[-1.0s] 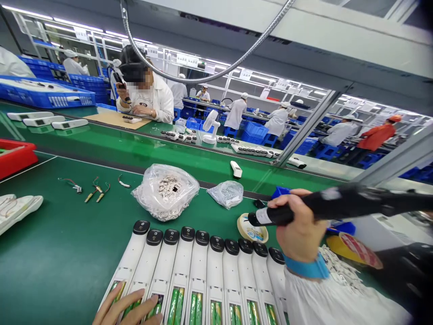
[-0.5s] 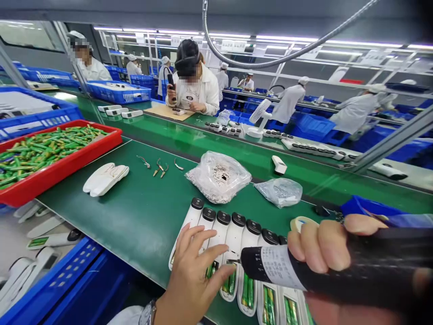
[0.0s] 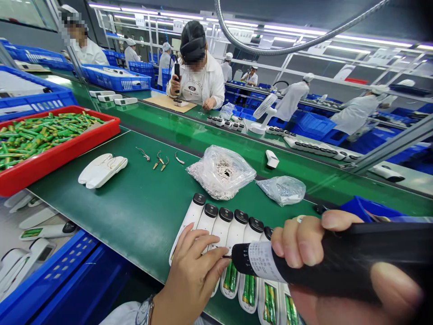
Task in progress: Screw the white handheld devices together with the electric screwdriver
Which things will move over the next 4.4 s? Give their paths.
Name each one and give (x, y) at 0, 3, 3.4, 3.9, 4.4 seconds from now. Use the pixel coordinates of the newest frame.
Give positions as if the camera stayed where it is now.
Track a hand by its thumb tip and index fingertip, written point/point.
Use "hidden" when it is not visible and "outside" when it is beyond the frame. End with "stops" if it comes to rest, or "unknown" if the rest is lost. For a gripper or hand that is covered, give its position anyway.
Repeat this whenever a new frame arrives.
black electric screwdriver: (338, 260) hidden (331, 256) (307, 253) (296, 228)
left hand: (222, 258)/(228, 249) (224, 255)/(233, 254) (210, 251)/(218, 255) (201, 251)/(211, 251) (192, 242)/(204, 242)

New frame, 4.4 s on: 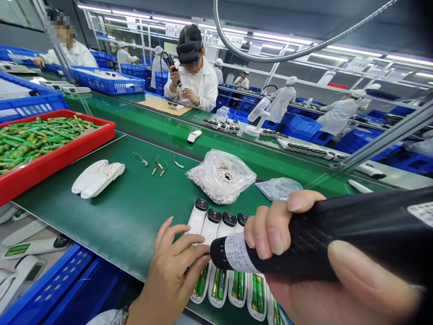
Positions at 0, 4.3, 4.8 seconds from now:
black electric screwdriver: (325, 242) hidden (307, 247)
left hand: (199, 252)/(211, 251) (213, 248)/(217, 251) (211, 249)/(216, 250)

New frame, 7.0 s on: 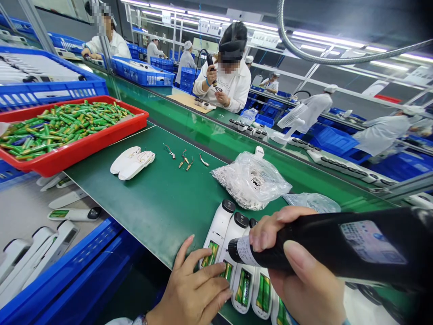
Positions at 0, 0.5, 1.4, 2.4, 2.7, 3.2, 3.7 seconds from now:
black electric screwdriver: (321, 245) (312, 234) (307, 235) (373, 296) (375, 294) (356, 263) (312, 222)
left hand: (227, 284)/(230, 284) (227, 283)/(229, 284) (225, 281)/(229, 283) (221, 273)/(228, 271) (223, 273)/(231, 273) (223, 268)/(223, 250) (214, 268)/(223, 263)
right hand: (289, 238)/(285, 220) (278, 225)/(279, 217) (279, 230)/(278, 219) unknown

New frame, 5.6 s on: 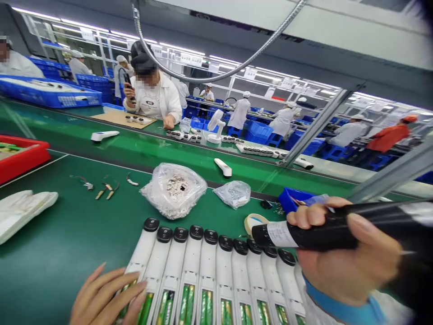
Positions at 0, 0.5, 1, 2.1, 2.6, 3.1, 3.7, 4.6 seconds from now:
black electric screwdriver: (342, 228) hidden hidden (118, 212) (311, 228) (326, 214) outside hidden

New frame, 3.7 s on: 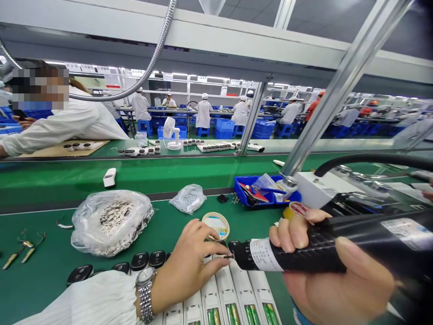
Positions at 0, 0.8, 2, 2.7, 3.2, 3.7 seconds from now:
black electric screwdriver: (332, 246) hidden hidden outside (269, 206) (263, 199)
left hand: (227, 258)/(231, 253) outside/(276, 306) outside/(259, 285) stops

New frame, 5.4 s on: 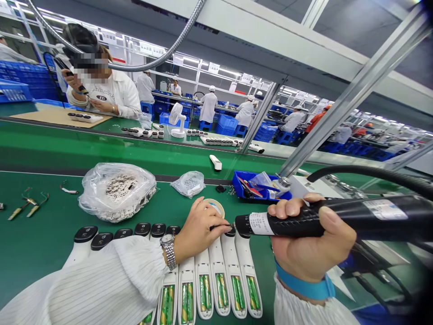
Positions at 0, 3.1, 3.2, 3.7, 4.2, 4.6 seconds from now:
black electric screwdriver: (325, 219) (327, 284) (322, 286) outside outside (269, 309)
left hand: (230, 228)/(231, 228) (226, 269)/(240, 261) (226, 275)/(240, 257) (215, 264)/(216, 232) unknown
right hand: (323, 209)/(309, 201) (359, 286)/(328, 254) (341, 282)/(319, 255) outside/(261, 304) outside/(241, 313) outside/(242, 288)

